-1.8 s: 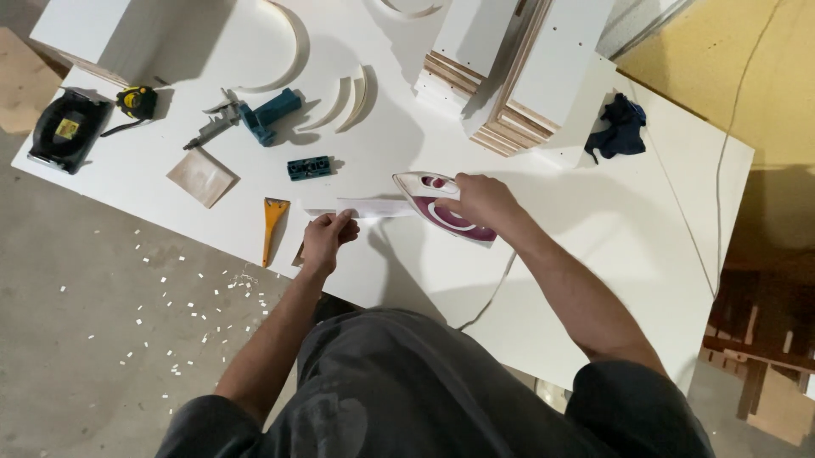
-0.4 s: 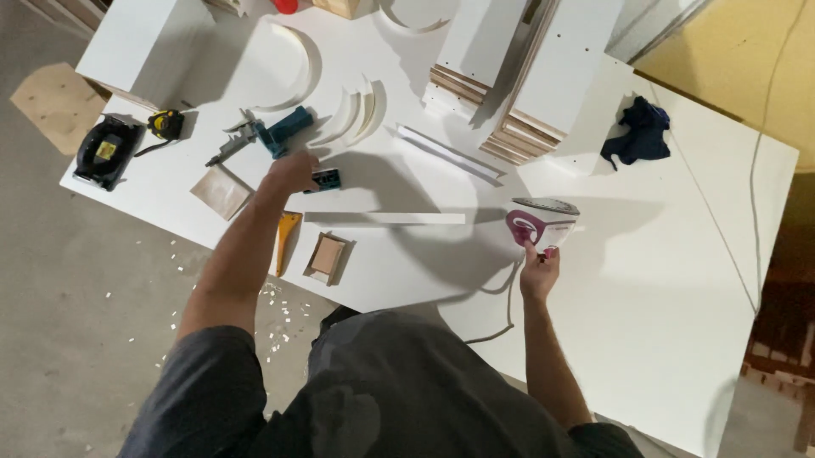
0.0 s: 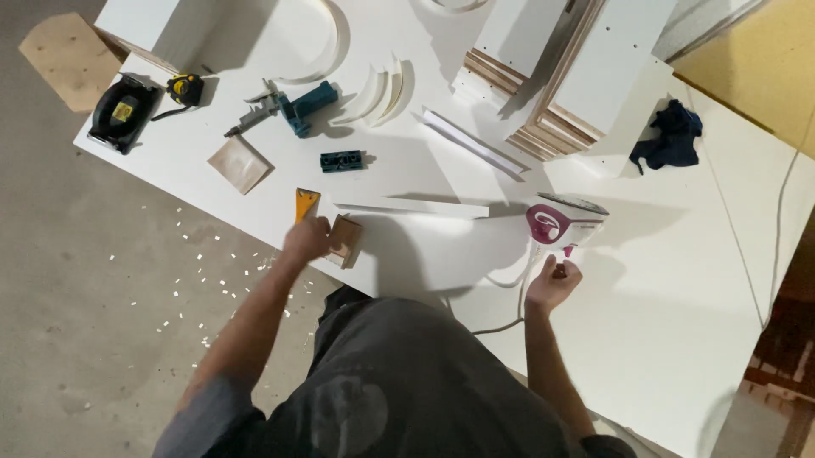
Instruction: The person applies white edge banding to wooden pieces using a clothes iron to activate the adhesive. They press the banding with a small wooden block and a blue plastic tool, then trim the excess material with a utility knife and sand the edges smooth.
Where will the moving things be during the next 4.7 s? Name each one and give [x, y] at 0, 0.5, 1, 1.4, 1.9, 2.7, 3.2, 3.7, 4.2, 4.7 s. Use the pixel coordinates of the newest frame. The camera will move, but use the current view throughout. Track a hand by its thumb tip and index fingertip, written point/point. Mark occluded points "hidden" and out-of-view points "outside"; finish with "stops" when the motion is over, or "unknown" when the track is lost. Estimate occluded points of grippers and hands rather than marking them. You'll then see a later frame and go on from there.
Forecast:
white rectangular wooden panel: [411, 206] [411, 206] [411, 206] [401, 205] [396, 204] [394, 203] [393, 203] [400, 205] stops
small wooden block: [343, 238] [342, 236] [453, 235] [486, 210] [433, 205] [329, 198] [410, 209] [506, 225] [435, 204] [338, 197]
left hand: [337, 243]/[329, 239] [366, 244]/[350, 244] [399, 267]/[393, 260] [348, 218]/[341, 189] [348, 211]/[344, 198] [349, 205]/[347, 202] stops
right hand: [549, 254]/[566, 260] [436, 275]/[438, 272] [438, 250]/[457, 221] [481, 223]/[497, 202] [430, 222]/[435, 196] [329, 209]/[334, 182] [412, 218]/[420, 197] [510, 228]/[515, 208] [433, 220]/[437, 194] [340, 210]/[345, 183]

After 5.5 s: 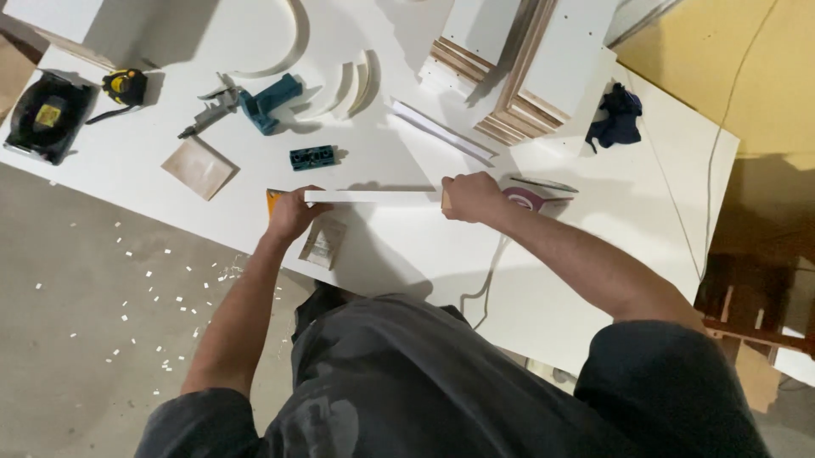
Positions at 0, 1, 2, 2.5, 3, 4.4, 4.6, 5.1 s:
small wooden block: [447, 198] [369, 149] stops
blue T-shaped edge banding cutter: [269, 103] [269, 103] [311, 221] [306, 204] stops
left hand: [330, 207]/[323, 193] [273, 146]/[262, 129] [289, 210]/[290, 202] [294, 186]/[296, 179] [292, 183]/[279, 177] [312, 180]/[303, 189] [312, 179]/[301, 190] [323, 200]/[302, 197]
right hand: [449, 208]/[453, 188] [366, 161]/[371, 133] [328, 234]/[326, 190] [324, 221]/[327, 191] [326, 211]/[327, 188] [325, 210]/[330, 199] [326, 209]/[332, 202] [313, 219]/[322, 191]

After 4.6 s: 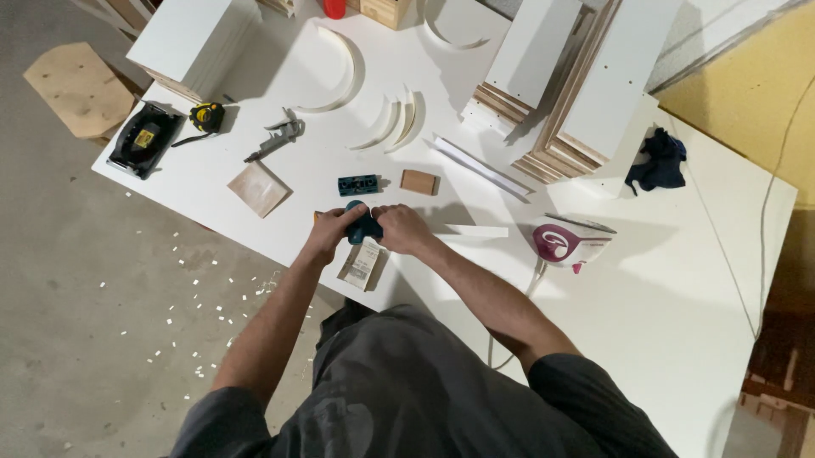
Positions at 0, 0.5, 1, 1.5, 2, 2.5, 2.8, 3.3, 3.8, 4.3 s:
white rectangular wooden panel: [438, 229] [439, 232] [442, 238] [443, 247] [443, 247] [446, 237] [446, 238] [426, 245] [420, 237] [432, 237]
blue T-shaped edge banding cutter: [364, 224] [362, 227] [201, 343] [371, 282] [490, 212] [512, 210] [509, 223] [503, 237] [505, 228] [511, 226]
left hand: [367, 207]/[353, 217] [375, 227]/[355, 222] [197, 346]/[191, 344] [363, 283]/[359, 241] [512, 221]/[496, 216] [508, 225]/[490, 210] [506, 239]/[490, 223] [484, 245]/[491, 222] [487, 237]/[487, 216] [462, 242]/[474, 199]
right hand: [376, 235]/[382, 229] [364, 244]/[374, 218] [359, 238]/[373, 208] [390, 295]/[379, 267] [474, 269]/[482, 249] [496, 246]/[503, 238] [498, 242]/[499, 241] [499, 253]/[493, 245] [510, 228]/[507, 238] [523, 224]/[524, 228]

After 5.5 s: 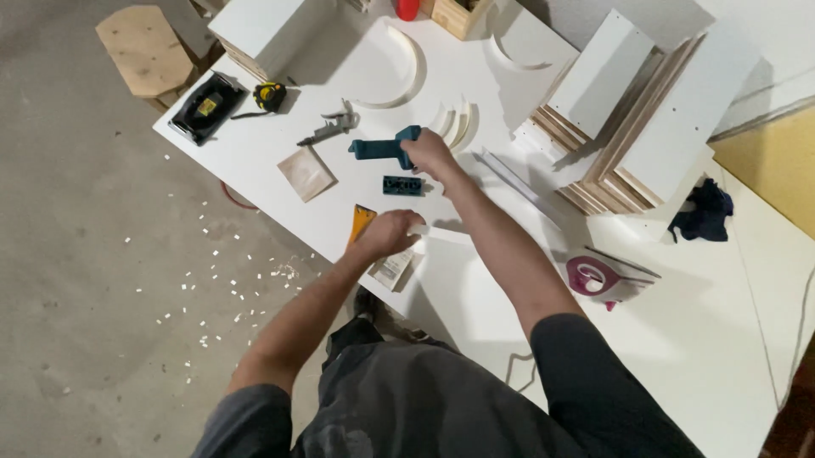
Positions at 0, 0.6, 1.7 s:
white rectangular wooden panel: [446, 237] [442, 240] [423, 349]
blue T-shaped edge banding cutter: [388, 149] [362, 146] [362, 146]
folded sandpaper with printed back: [392, 268] [392, 268] [426, 226]
left hand: [418, 239]/[421, 224] [402, 236]/[409, 222] [408, 253]/[429, 234]
right hand: [402, 147]/[412, 143] [400, 143]/[411, 163] [436, 366]/[430, 364]

